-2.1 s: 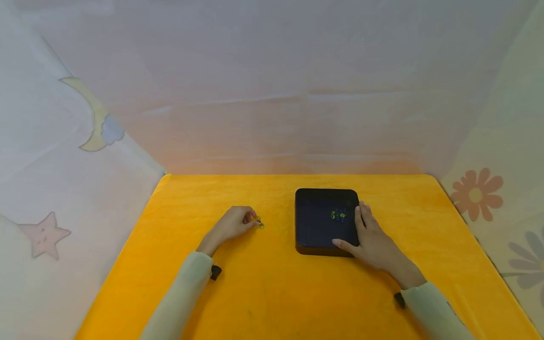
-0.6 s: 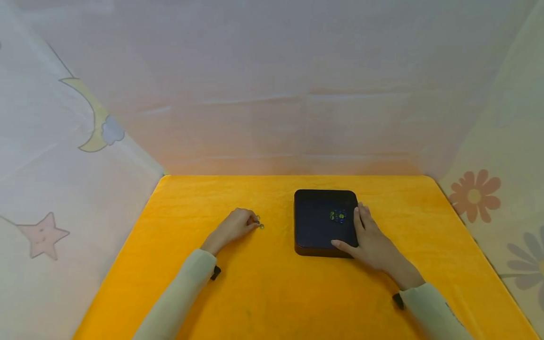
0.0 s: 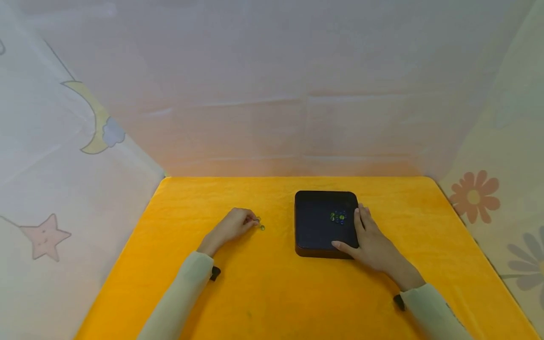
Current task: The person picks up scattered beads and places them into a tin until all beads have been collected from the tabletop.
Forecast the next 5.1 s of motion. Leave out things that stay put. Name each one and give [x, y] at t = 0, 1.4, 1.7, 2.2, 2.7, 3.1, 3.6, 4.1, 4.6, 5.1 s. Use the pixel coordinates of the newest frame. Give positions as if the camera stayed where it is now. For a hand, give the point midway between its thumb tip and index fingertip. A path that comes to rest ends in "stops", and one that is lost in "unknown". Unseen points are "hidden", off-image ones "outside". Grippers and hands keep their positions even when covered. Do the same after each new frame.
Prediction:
blue glass bead: [258, 224] [286, 202] [296, 200] [307, 197] [320, 196] [330, 193] [335, 192] [338, 190] [339, 191] hidden
left hand: [264, 224] [292, 205] [301, 202] [314, 200] [327, 198] [337, 195] [342, 195] stops

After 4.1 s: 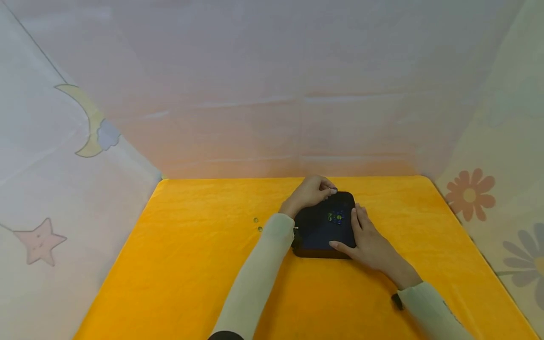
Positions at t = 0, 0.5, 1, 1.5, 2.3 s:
left hand: [342, 191] [342, 193] [339, 191] [338, 191] [290, 201]

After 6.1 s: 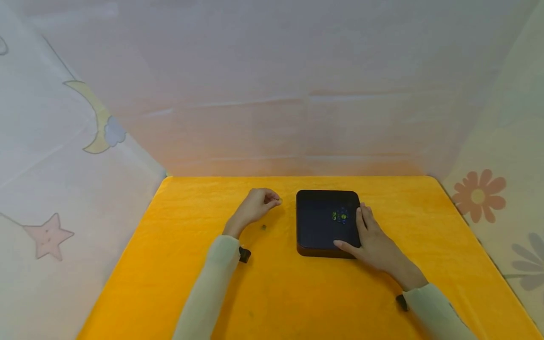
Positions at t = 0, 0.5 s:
yellowish glass bead: [280, 201] [298, 195]
left hand: [287, 203] [303, 196]

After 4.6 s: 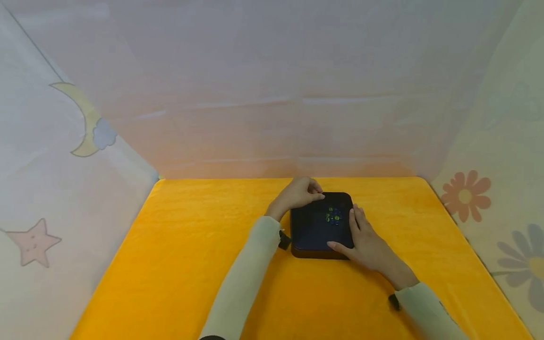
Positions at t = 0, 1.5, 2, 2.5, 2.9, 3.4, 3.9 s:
green glass bead: [259, 228] [259, 228] [258, 229] [259, 229] [259, 229] [264, 225] [271, 220]
left hand: [329, 196] [263, 230] [264, 233] [265, 232] [265, 232] [270, 227] [276, 223]

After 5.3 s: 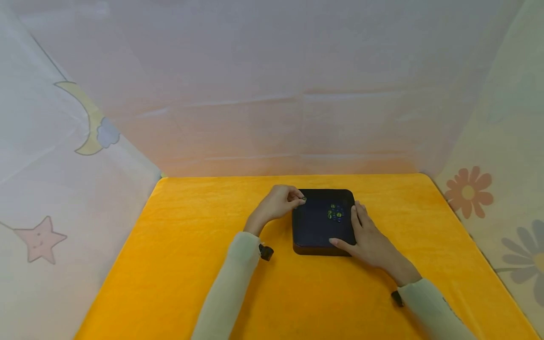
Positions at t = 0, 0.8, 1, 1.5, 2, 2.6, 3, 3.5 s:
green glass bead: [304, 199] [321, 194] [325, 192] [329, 192] [335, 191] [336, 191] [330, 208] [330, 208]
left hand: [311, 202] [328, 197] [331, 195] [336, 194] [341, 193] stops

